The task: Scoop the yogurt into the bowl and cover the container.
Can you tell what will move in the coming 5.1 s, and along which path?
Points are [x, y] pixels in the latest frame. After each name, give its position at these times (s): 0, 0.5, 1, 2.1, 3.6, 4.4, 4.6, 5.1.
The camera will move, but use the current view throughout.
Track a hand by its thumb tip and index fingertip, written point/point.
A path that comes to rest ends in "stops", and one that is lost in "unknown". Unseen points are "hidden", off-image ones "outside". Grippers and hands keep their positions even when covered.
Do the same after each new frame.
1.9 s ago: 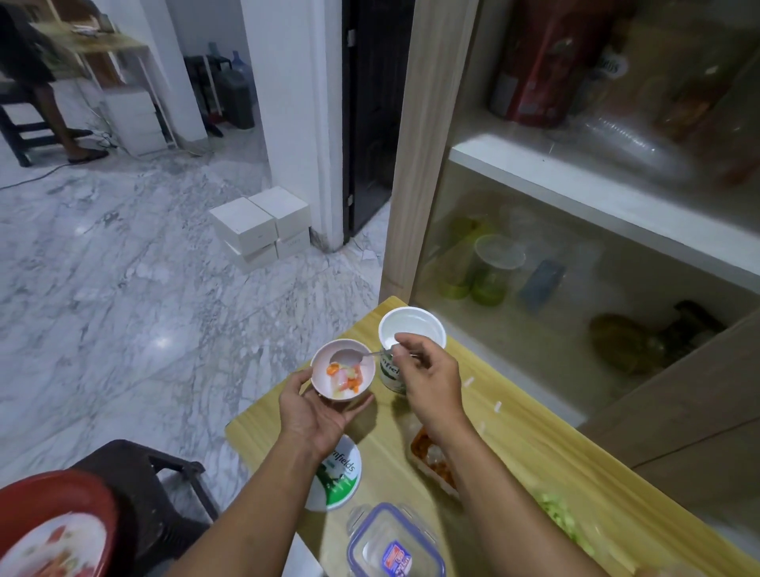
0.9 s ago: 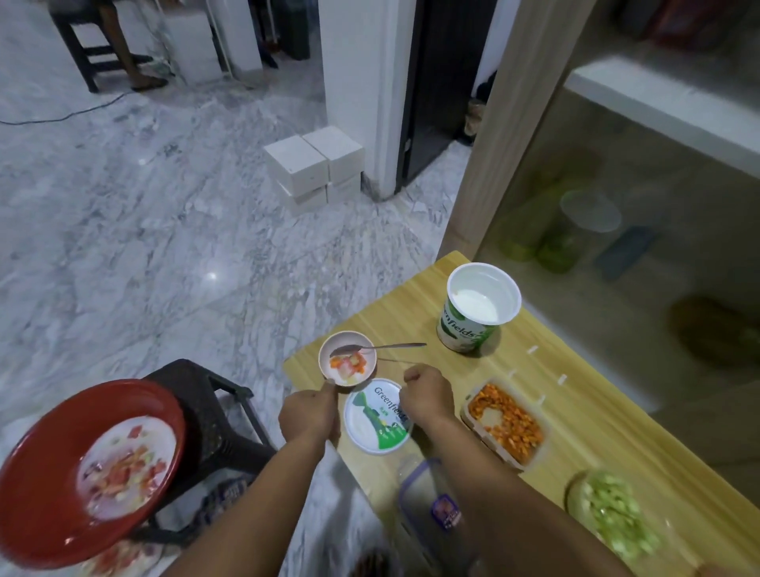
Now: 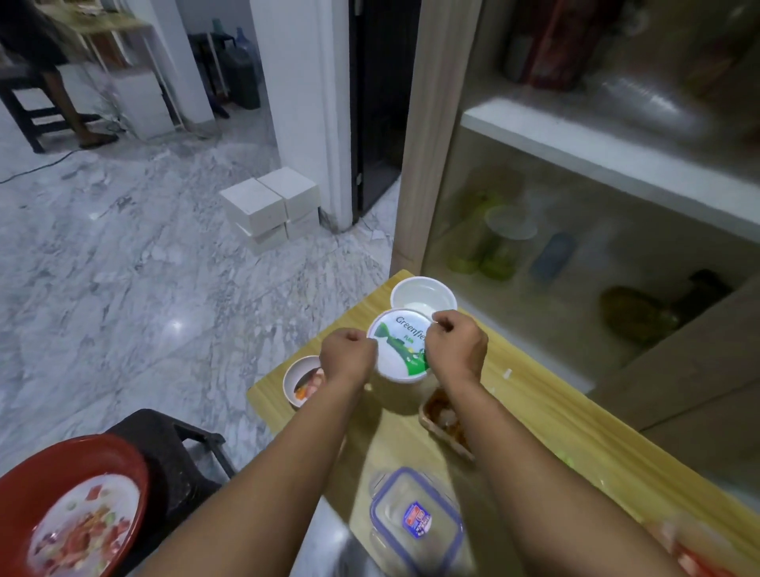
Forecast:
white and green yogurt lid: [401, 345] [421, 300] stops
small blue-rimmed clip lid: [417, 520] [417, 520] [417, 520] [417, 520] [456, 419] [459, 415] stops
left hand: [370, 350]/[374, 347] [398, 311]/[399, 295] [404, 307]/[399, 279] [410, 363]/[395, 359] [426, 438]/[459, 372] [438, 410]/[431, 392] [437, 411]/[433, 396] [450, 431]/[441, 414]
right hand: [439, 330]/[432, 317] [462, 304]/[449, 286] [445, 314]/[444, 279] [463, 368]/[458, 362] [451, 456]/[481, 400] [475, 436]/[488, 430] [474, 440]/[487, 438] [497, 487]/[507, 487]

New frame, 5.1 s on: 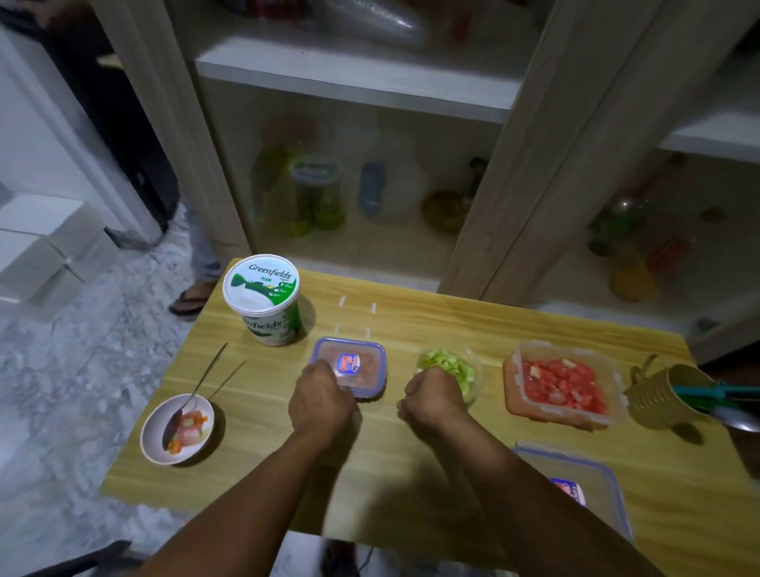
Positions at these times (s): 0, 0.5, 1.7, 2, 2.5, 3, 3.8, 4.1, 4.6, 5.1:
round clear plastic lid: hidden [447, 477] [446, 369] [447, 371] [444, 378] stops
large blue-rimmed clip lid: [576, 491] [576, 491] [576, 491] [576, 491] [576, 491] [576, 491] [570, 508] [596, 474] [569, 379] [565, 378]
left hand: [343, 386]/[329, 376] [420, 481]/[407, 479] [420, 367]/[414, 350] [417, 365]/[419, 335] [415, 373]/[429, 338] [430, 397]/[425, 372] [542, 538]/[512, 517] [559, 509]/[537, 480] [539, 382]/[504, 362] [529, 387]/[527, 388]
right hand: [400, 406]/[408, 400] [474, 462]/[473, 455] [484, 360]/[474, 340] [485, 368]/[469, 335] [479, 387]/[461, 339] [495, 398]/[492, 375] [614, 525]/[615, 517] [649, 479]/[658, 478] [623, 390]/[625, 383] [618, 386]/[608, 394]

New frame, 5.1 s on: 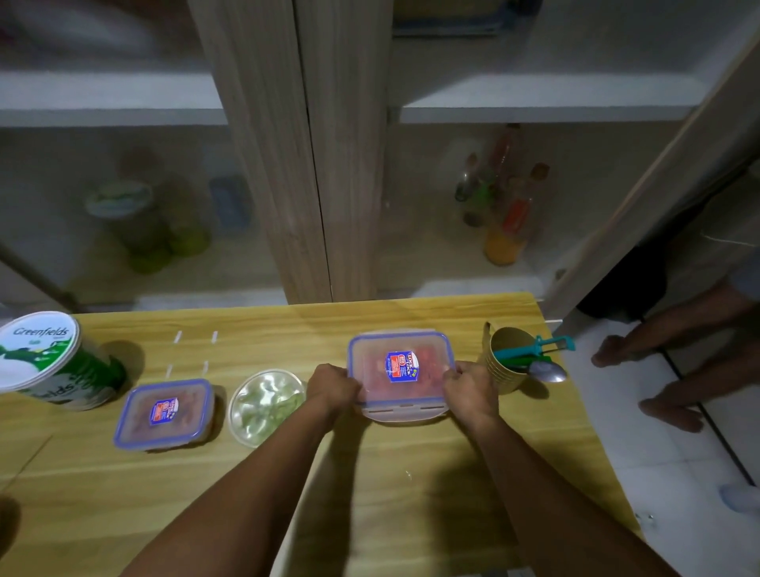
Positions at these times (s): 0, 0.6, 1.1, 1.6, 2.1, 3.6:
small pale bowl of fruit and yogurt: outside outside outside outside outside [175, 543]
metal spoon: outside outside outside outside outside [190, 498]
left hand: [356, 391]/[359, 391] [386, 417]/[379, 330] [356, 443]/[333, 340] [163, 558]/[145, 495] outside [136, 561]/[151, 572]
right hand: [447, 366]/[442, 376] [422, 412]/[411, 330] [396, 434]/[388, 332] [209, 508]/[214, 456] outside/[12, 523] [221, 543]/[216, 558]

